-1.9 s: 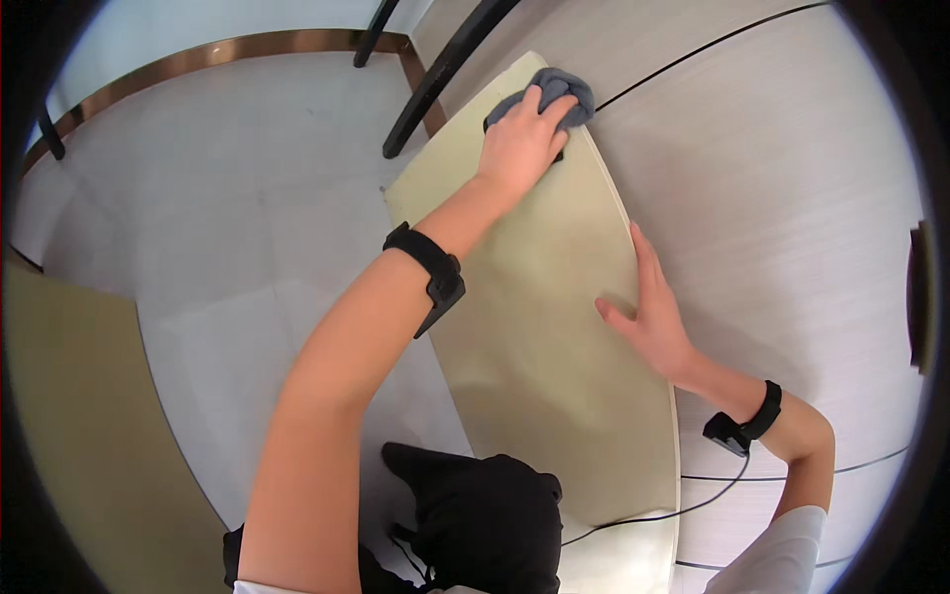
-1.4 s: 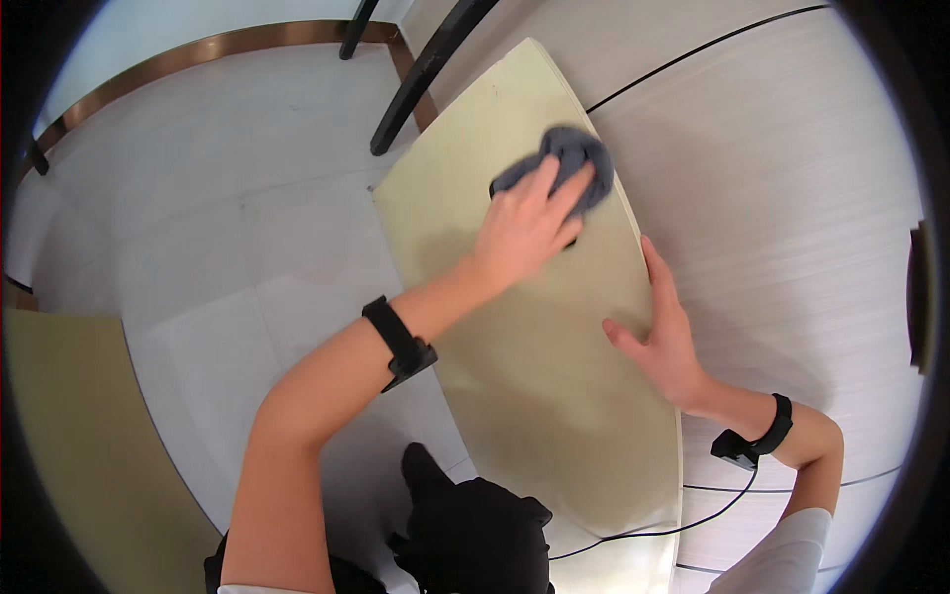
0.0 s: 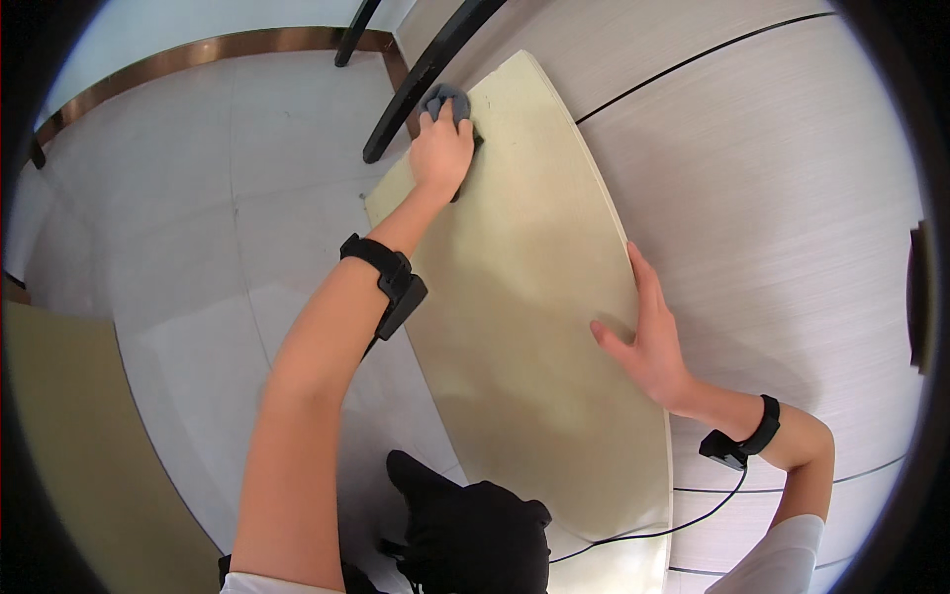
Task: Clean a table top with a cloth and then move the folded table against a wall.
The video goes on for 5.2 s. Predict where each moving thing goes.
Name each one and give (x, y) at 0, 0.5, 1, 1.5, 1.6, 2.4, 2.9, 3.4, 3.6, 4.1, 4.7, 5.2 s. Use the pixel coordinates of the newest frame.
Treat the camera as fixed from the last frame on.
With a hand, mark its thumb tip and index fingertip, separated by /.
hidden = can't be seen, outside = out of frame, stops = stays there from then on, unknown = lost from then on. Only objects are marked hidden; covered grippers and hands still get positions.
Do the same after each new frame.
blue and gray cloth: (447, 122) (487, 94) (584, 179) (484, 95) (472, 117) (446, 140) (404, 159) (419, 157) (404, 175) (397, 245) (388, 221) (400, 298)
left hand: (462, 121)/(447, 101) (512, 108)/(503, 78) (584, 224)/(607, 190) (514, 91)/(490, 73) (494, 119)/(471, 101) (470, 151)/(452, 126) (422, 156)/(404, 143) (438, 162)/(420, 143) (420, 171)/(402, 165) (404, 229)/(392, 239) (403, 223)/(389, 218) (406, 303)/(400, 288)
right hand: (598, 327)/(633, 245) (603, 327)/(638, 244) (599, 325)/(632, 247) (606, 326)/(636, 243) (607, 326)/(637, 245) (611, 331)/(642, 249) (613, 332)/(639, 249) (620, 329)/(648, 248) (626, 325)/(652, 249) (618, 322)/(645, 246) (615, 311)/(637, 236) (616, 314)/(637, 242)

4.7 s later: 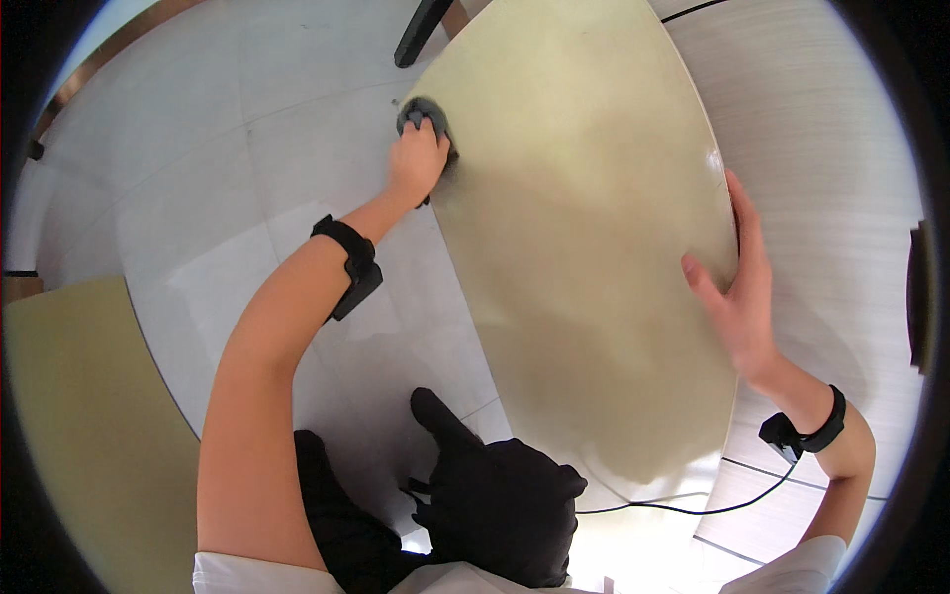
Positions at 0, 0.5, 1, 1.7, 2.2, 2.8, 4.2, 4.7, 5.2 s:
blue and gray cloth: (425, 134) (441, 220) (419, 172) (488, 223) (473, 215) (440, 173) (472, 80) (448, 87) (442, 85)
left hand: (442, 135)/(425, 131) (449, 225)/(442, 208) (401, 198)/(418, 141) (494, 214)/(467, 191) (475, 206)/(453, 186) (435, 168)/(416, 152) (465, 63)/(435, 52) (441, 73)/(415, 60) (439, 70)/(412, 64)
right hand: (698, 260)/(730, 176) (698, 263)/(729, 183) (695, 252)/(729, 177) (692, 245)/(722, 166) (712, 302)/(737, 217) (721, 329)/(755, 249) (717, 309)/(753, 234) stops

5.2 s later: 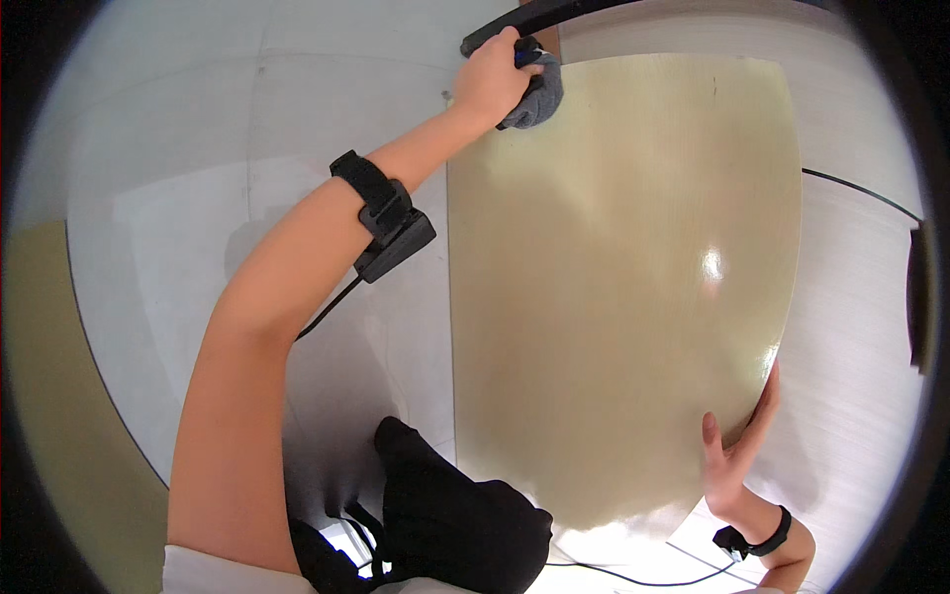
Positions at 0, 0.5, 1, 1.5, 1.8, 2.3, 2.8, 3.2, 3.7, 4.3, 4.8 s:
blue and gray cloth: (534, 85) (469, 113) (481, 123) (505, 126) (478, 46) (442, 75) (433, 320) (454, 181) (450, 206) (432, 300) (394, 136)
left hand: (540, 69)/(516, 48) (466, 98)/(447, 87) (476, 102)/(461, 94) (495, 108)/(486, 104) (468, 44)/(469, 28) (445, 81)/(465, 70) (443, 328)/(447, 320) (450, 189)/(457, 179) (445, 223)/(456, 210) (428, 312)/(448, 301) (412, 127)/(430, 112)

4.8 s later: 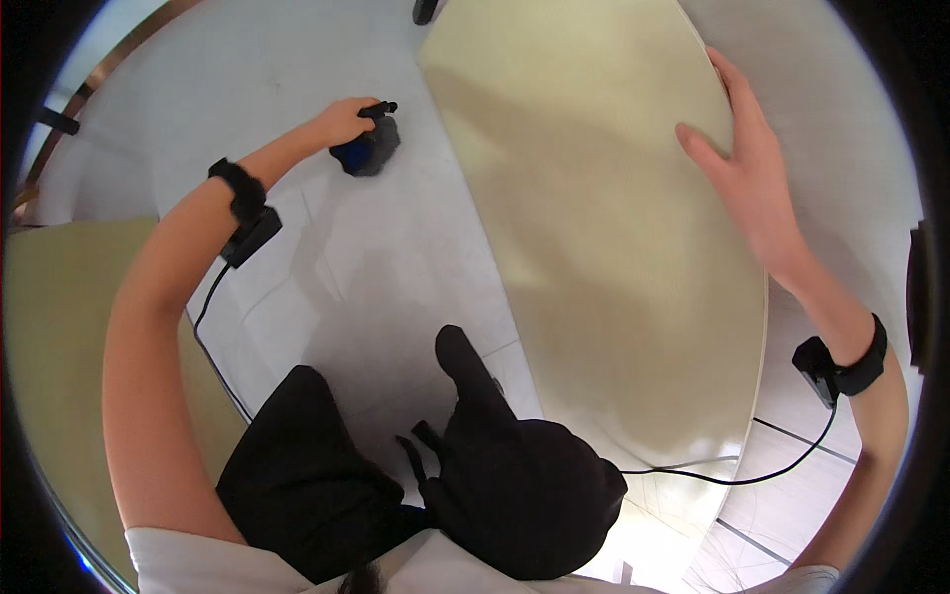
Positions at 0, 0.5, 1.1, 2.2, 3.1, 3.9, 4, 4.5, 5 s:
blue and gray cloth: (365, 140) (403, 196) (403, 189) (427, 193) (440, 191) (375, 99) (389, 107) (482, 198) (473, 138)
left hand: (372, 127)/(382, 109) (393, 170)/(403, 165) (368, 160)/(383, 160) (385, 221)/(383, 214) (448, 230)/(475, 193) (402, 107)/(404, 74) (420, 121)/(422, 86) (491, 230)/(509, 188) (498, 154)/(496, 117)
right hand: (693, 126)/(711, 55) (621, 72)/(611, 9) (436, 193)/(446, 183) (463, 183)/(471, 173) (745, 109)/(759, 60) (746, 190)/(767, 139) (749, 192)/(771, 141) (751, 209)/(774, 152) (753, 234)/(773, 174)

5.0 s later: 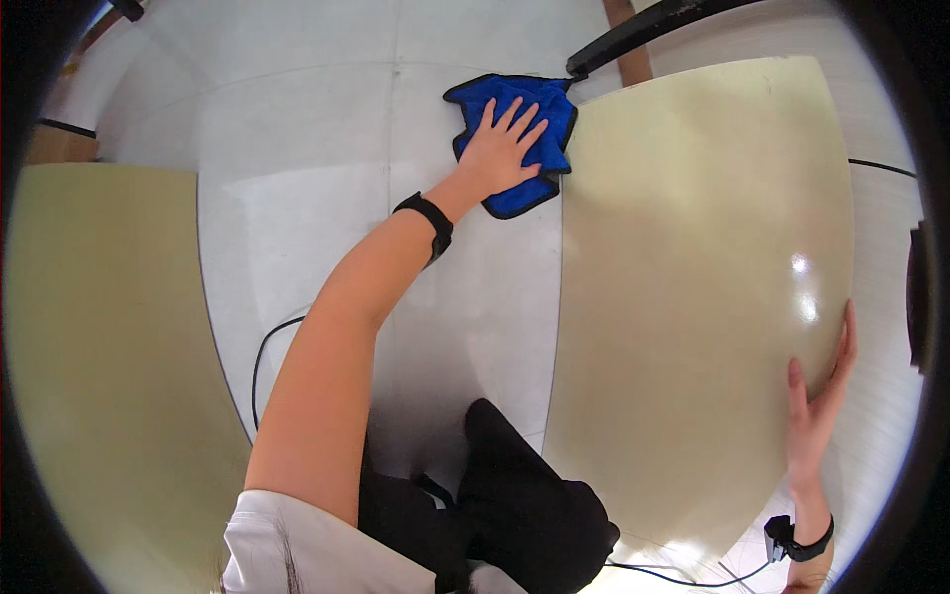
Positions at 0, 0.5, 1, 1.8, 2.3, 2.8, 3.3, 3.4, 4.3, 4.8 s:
blue and gray cloth: (512, 141) (463, 96) (471, 142) (409, 143) (407, 146) (400, 145) (433, 159) (475, 202) (496, 325) (478, 219)
left hand: (539, 166)/(545, 121) (483, 122)/(496, 80) (497, 195)/(494, 146) (419, 183)/(414, 139) (419, 186)/(415, 144) (407, 171)/(413, 133) (479, 190)/(483, 154) (507, 237)/(519, 206) (503, 356)/(527, 331) (498, 234)/(505, 199)
right hand: (801, 367)/(849, 307) (827, 312)/(853, 272) (839, 280)/(863, 242) (820, 345)/(850, 316) (801, 374)/(835, 344) (693, 524)/(733, 502) (714, 507)/(757, 481) stops

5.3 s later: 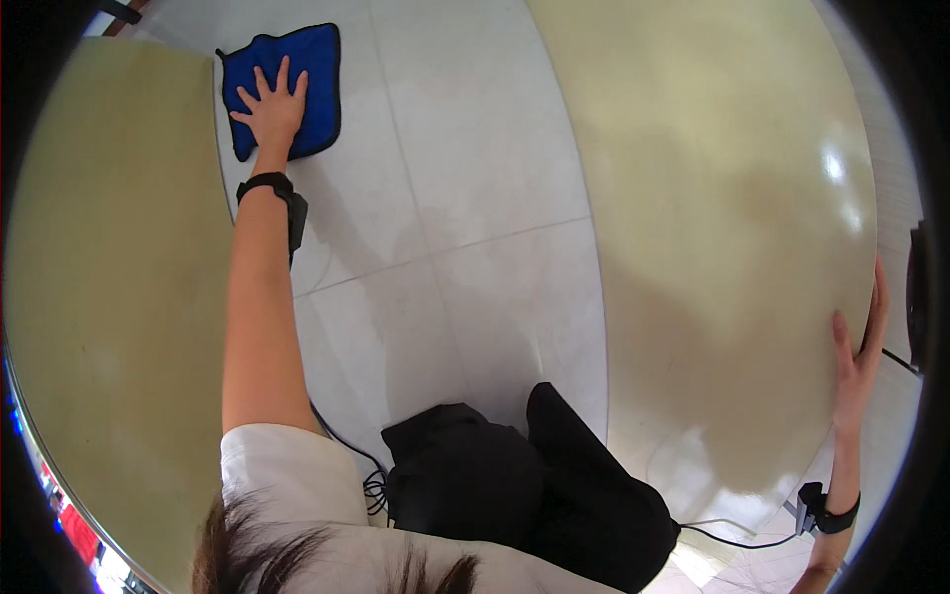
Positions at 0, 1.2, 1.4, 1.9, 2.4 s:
blue and gray cloth: hidden (343, 152) (383, 168) (109, 100) (213, 117)

